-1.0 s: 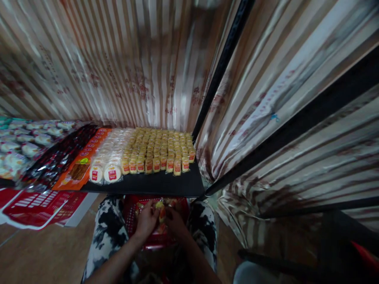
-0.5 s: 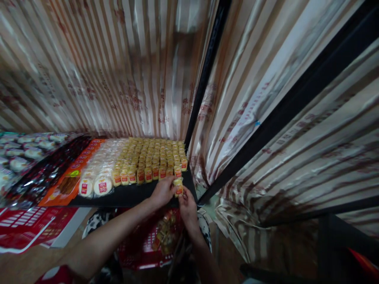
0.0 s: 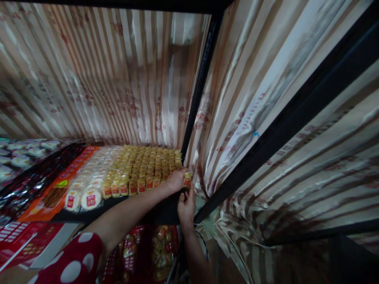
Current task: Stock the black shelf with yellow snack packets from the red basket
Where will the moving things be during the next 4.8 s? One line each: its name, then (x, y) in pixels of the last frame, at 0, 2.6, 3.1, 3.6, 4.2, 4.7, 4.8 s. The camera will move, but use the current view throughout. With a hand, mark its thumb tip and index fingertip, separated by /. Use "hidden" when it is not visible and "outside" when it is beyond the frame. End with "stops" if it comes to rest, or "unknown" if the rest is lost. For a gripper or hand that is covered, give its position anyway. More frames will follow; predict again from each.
yellow snack packet: (187, 179) (179, 176) stops
yellow snack packet: hidden hidden hidden (140, 243) (149, 228) (176, 197) (180, 194)

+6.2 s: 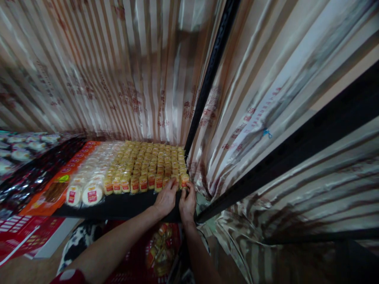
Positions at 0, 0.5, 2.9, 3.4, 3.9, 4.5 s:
left hand: (174, 193)/(180, 182) (180, 196)/(185, 188) (183, 200)/(184, 188) (182, 200)/(183, 187) (180, 200)/(181, 187) (179, 198)/(182, 188)

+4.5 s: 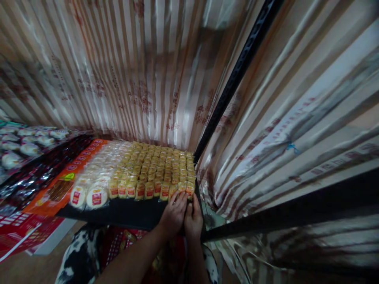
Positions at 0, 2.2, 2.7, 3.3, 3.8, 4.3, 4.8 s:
yellow snack packet: hidden hidden hidden (170, 235) (191, 208) (192, 199) (191, 199)
right hand: (191, 204)/(193, 195) (147, 248)/(146, 244) (150, 255)/(149, 247) (173, 241)/(174, 224) (192, 214)/(194, 203) (193, 205)/(194, 196) (193, 206)/(194, 199)

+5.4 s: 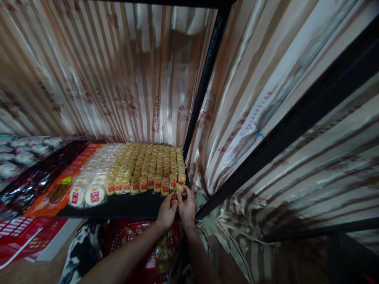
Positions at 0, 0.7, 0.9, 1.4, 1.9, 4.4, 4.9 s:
yellow snack packet: hidden hidden hidden hidden hidden (137, 246) (142, 240)
left hand: (175, 201)/(176, 193) (175, 191)/(178, 182) (179, 189)/(184, 180) (178, 187)/(181, 177) (177, 197)/(183, 190) (138, 235)/(139, 240) (137, 235)/(139, 236)
right hand: (180, 192)/(183, 186) (182, 202)/(189, 194) (182, 202)/(184, 192) (183, 196)/(186, 186) (183, 194)/(185, 184) (142, 239)/(140, 239) (150, 233)/(150, 229)

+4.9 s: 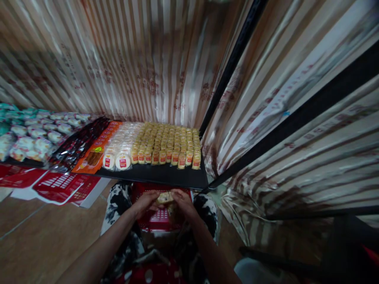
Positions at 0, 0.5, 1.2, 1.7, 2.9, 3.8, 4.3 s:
yellow snack packet: (165, 198) (172, 190) (180, 185) (186, 183) (189, 164) stops
left hand: (161, 193)/(162, 195) (163, 186)/(167, 188) (174, 188)/(176, 177) (183, 191)/(183, 181) (187, 168)/(187, 166) (188, 167)/(188, 168) (187, 178)/(189, 175)
right hand: (171, 193)/(170, 192) (180, 191)/(179, 186) (191, 189)/(190, 182) (193, 180)/(197, 173) (199, 171)/(201, 163) (198, 172)/(200, 163) (197, 173)/(202, 163)

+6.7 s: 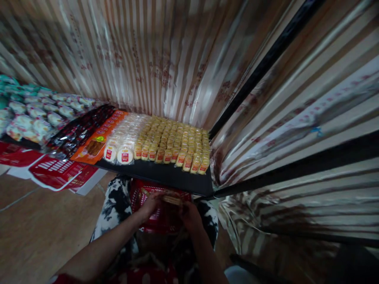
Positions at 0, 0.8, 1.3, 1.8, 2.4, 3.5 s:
yellow snack packet: (172, 200) (180, 194) (186, 190) (189, 181) (179, 164) (182, 162)
left hand: (164, 202)/(168, 194) (178, 203)/(176, 199) (187, 194)/(185, 182) (189, 183)/(187, 179) (179, 167)/(178, 162) (180, 165)/(178, 166)
right hand: (182, 203)/(182, 202) (191, 197)/(190, 191) (190, 193)/(195, 184) (199, 184)/(199, 178) (182, 177)/(183, 168) (184, 177)/(185, 167)

